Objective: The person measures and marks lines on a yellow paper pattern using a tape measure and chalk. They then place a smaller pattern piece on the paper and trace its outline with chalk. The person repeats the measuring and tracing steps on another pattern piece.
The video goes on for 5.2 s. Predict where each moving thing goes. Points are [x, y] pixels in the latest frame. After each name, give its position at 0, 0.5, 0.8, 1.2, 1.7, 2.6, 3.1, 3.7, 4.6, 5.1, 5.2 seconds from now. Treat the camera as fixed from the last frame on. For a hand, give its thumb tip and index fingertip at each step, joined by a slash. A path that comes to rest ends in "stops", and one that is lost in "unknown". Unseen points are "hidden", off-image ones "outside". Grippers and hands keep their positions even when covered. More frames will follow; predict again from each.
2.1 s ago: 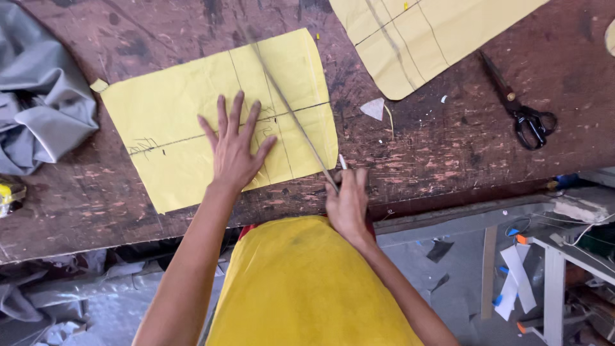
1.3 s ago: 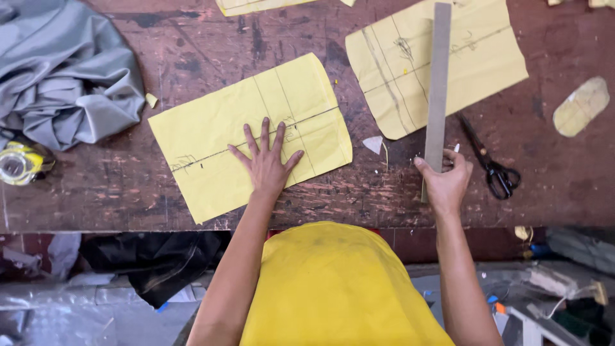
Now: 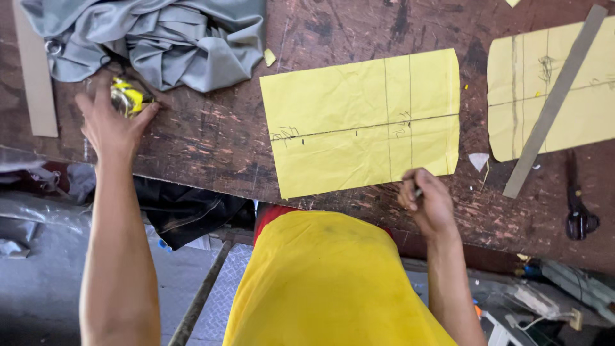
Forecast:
yellow tape measure: [129, 97] [324, 202] [346, 215] [357, 214] [335, 131] [335, 122] [336, 123] [339, 121] stops
white chalk pencil: [417, 193] hidden hidden hidden hidden [495, 116] [495, 114] [502, 116] [456, 132] [444, 136] [444, 136]
left hand: [153, 110]/[106, 79] [333, 195]/[337, 182] [376, 224]/[350, 195] [393, 224]/[383, 193] [372, 137]/[398, 118] [371, 134]/[393, 114] [368, 131]/[390, 113] [369, 128]/[392, 113] stops
right hand: [421, 171]/[406, 178] [341, 182]/[331, 178] [363, 203]/[359, 202] [380, 207]/[386, 208] [463, 100]/[465, 95] [481, 103]/[481, 96] [479, 102]/[479, 96] [486, 107]/[484, 100] [455, 133]/[450, 128] [445, 139]/[440, 131] [445, 138]/[439, 131]

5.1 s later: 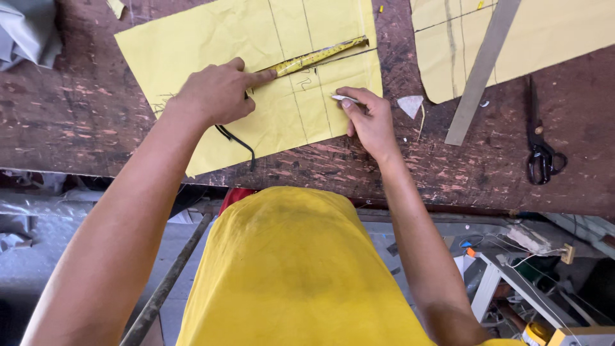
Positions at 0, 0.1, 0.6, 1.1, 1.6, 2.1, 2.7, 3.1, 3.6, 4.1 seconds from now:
yellow tape measure: [231, 88] [232, 89] [231, 88] [237, 88] [237, 90] [233, 88] [156, 118] [162, 110] stops
white chalk pencil: [344, 98] [344, 97] [342, 82] [322, 73] [317, 75] [320, 77] [352, 96] [350, 97] [302, 104] [245, 95]
left hand: [243, 99]/[273, 73] [243, 99]/[273, 73] [243, 99]/[273, 71] [246, 99]/[276, 73] [246, 98]/[277, 72] [244, 101]/[273, 76] [174, 129]/[200, 100] [175, 123]/[206, 94] stops
right hand: [344, 102]/[340, 91] [344, 101]/[339, 91] [340, 86]/[341, 75] [325, 77]/[324, 64] [323, 76]/[319, 69] [327, 80]/[327, 73] [352, 96]/[352, 90] [348, 98]/[349, 92] [301, 110]/[301, 97] [251, 98]/[248, 89]

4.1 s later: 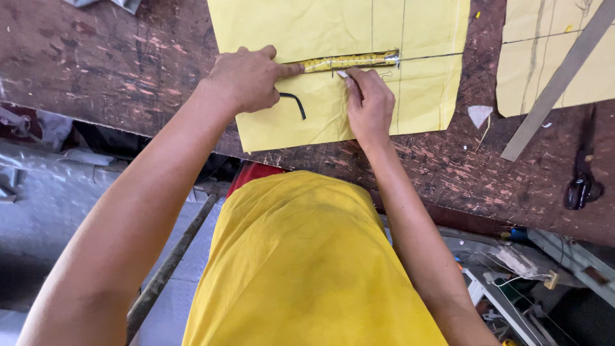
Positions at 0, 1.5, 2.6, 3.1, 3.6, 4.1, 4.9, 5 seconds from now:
yellow tape measure: [258, 75] [203, 90] [201, 91] [204, 93] [204, 95] [146, 110] [144, 114] [145, 117]
white chalk pencil: [344, 75] [389, 99] [278, 89] [277, 86] [277, 95] [342, 96] [343, 105] [335, 109]
left hand: [268, 91]/[300, 69] [219, 104]/[246, 79] [209, 111]/[235, 84] [210, 112]/[236, 84] [207, 109]/[235, 84] [155, 126]/[185, 96] [149, 134]/[175, 105] [149, 137]/[175, 107]
right hand: [350, 79]/[349, 70] [393, 101]/[394, 95] [284, 91]/[283, 84] [282, 91]/[282, 85] [279, 92]/[280, 89] [345, 99]/[345, 93] [344, 106]/[346, 99] [335, 111]/[339, 105]

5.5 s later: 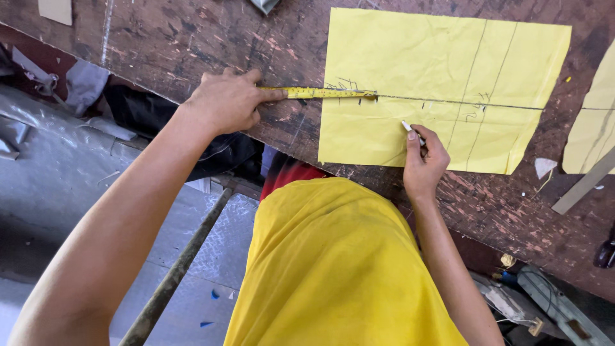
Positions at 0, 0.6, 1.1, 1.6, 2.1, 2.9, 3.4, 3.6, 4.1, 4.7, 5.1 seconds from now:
bright yellow paper pattern: [436, 97] [436, 97] [436, 97] [436, 97] [445, 94] [476, 76] [495, 81] [484, 92] [475, 93] [477, 70] [477, 70]
yellow tape measure: [238, 98] [237, 99] [242, 88] [220, 40] [246, 22] stops
white chalk pencil: [411, 131] [363, 133] [384, 131] [440, 205] [469, 213] hidden hidden hidden hidden hidden hidden
left hand: [255, 119]/[285, 96] [254, 120]/[283, 95] [265, 107]/[284, 41] [275, 58]/outside [436, 116]/[457, 78] [518, 85]/[480, 43] [532, 132]/[537, 99] [549, 73]/[562, 36] [497, 49]/[513, 8] [467, 16]/outside [436, 146]/[451, 112]
right hand: [412, 134]/[413, 128] [368, 136]/[369, 129] [389, 134]/[386, 130] [460, 187]/[449, 192] [484, 194]/[478, 183] outside [561, 87]/[593, 52] [552, 81]/[583, 46] [548, 72]/[591, 35] [513, 116]/[541, 86] [451, 160]/[477, 129]

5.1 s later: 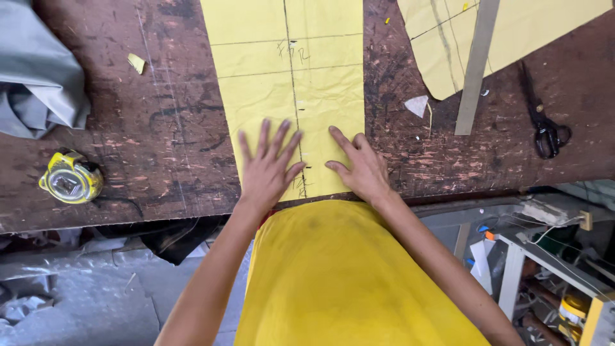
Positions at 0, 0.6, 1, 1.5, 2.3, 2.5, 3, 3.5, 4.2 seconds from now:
bright yellow paper pattern: [293, 86] [293, 86] [293, 86] [293, 86] [293, 86] [293, 86] [293, 86] [320, 97] [259, 140]
white chalk pencil: hidden hidden hidden hidden hidden hidden hidden outside [477, 116]
black scissors: [540, 116] [540, 116] [540, 116] [578, 85] [586, 62] stops
small oval pattern template: outside outside outside outside outside outside outside outside [431, 72]
left hand: [305, 163]/[299, 129] [251, 155]/[230, 124] [287, 159]/[275, 128] [409, 148]/[420, 125] [434, 122]/[432, 93] [432, 115]/[430, 94] [477, 70]/[480, 55] [380, 141]/[355, 127] [283, 204]/[265, 167]
right hand: [327, 165]/[333, 126] [427, 161]/[438, 145] [525, 133]/[551, 119] [566, 81]/[582, 74] [603, 48]/outside outside outside outside [458, 79]/[451, 64]

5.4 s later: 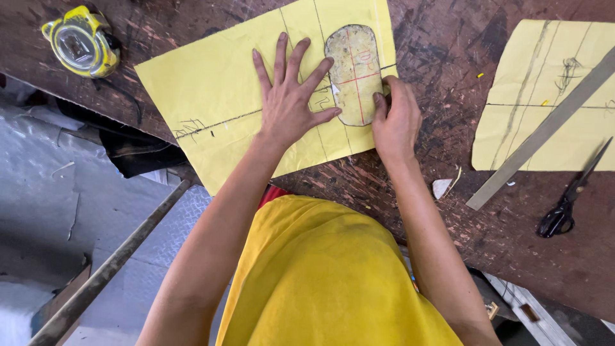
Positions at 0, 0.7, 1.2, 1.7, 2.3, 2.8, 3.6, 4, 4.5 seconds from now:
left hand: [338, 114]/[330, 61] [340, 113]/[331, 59] [339, 114]/[327, 54] [340, 117]/[327, 56] [337, 116]/[325, 57] [338, 116]/[327, 56] [363, 119]/[360, 64] [361, 120]/[359, 65] [359, 117]/[360, 60]
right hand: [379, 96]/[388, 79] [372, 106]/[382, 79] [371, 111]/[380, 80] [372, 112]/[379, 82] [367, 116]/[379, 83] [365, 118]/[380, 83] [368, 116]/[381, 81] [368, 116]/[380, 81] [440, 120]/[436, 104]

